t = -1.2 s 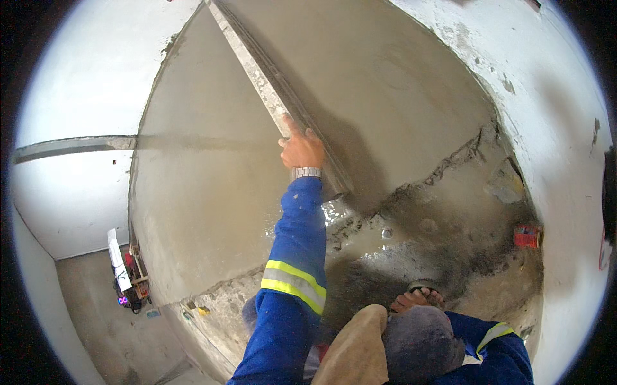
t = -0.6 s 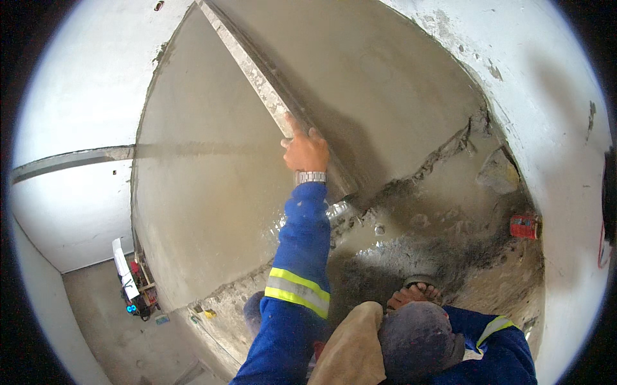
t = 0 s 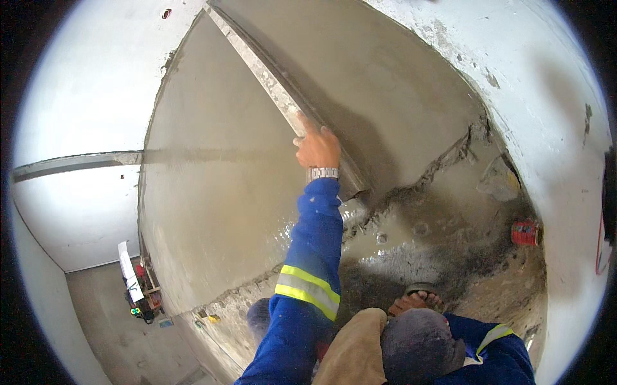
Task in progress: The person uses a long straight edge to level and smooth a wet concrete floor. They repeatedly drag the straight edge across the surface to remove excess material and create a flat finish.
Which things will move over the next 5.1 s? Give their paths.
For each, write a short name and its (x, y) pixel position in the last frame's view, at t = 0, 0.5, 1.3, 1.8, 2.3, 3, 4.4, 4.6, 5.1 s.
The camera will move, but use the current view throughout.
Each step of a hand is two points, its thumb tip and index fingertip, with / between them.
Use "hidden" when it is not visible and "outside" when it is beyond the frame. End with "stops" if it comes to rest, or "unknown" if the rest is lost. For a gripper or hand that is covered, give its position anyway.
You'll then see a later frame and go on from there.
long aluminum straight edge: (281, 98) (290, 86) (310, 78) (314, 66) (323, 64) (329, 50) (363, 39) (351, 26) (351, 26)
left hand: (324, 130)/(295, 112) (332, 112)/(303, 92) (356, 108)/(324, 87) (359, 91)/(329, 69) (371, 91)/(341, 68) (378, 81)/(350, 56) (419, 63)/(382, 39) (416, 73)/(374, 48) (306, 274)/(301, 249)
right hand: (394, 319)/(392, 311) (393, 317)/(393, 310) (390, 318)/(389, 310) (390, 316)/(390, 310) (390, 318)/(388, 310) (390, 316)/(388, 309) (387, 314)/(385, 307) (385, 312)/(384, 305) (388, 304)/(389, 297)

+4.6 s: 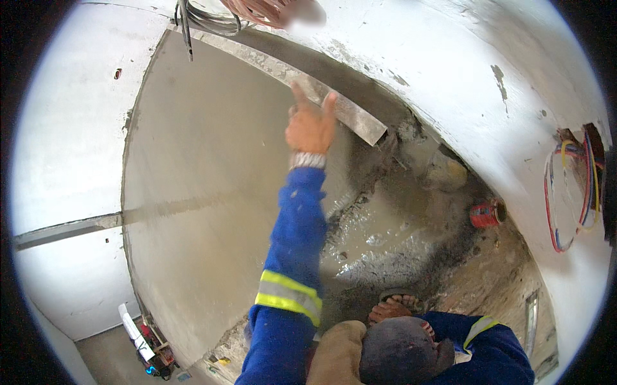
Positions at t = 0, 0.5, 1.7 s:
left hand: (334, 98)/(292, 86) (285, 304)/(275, 283) (252, 374)/(248, 369)

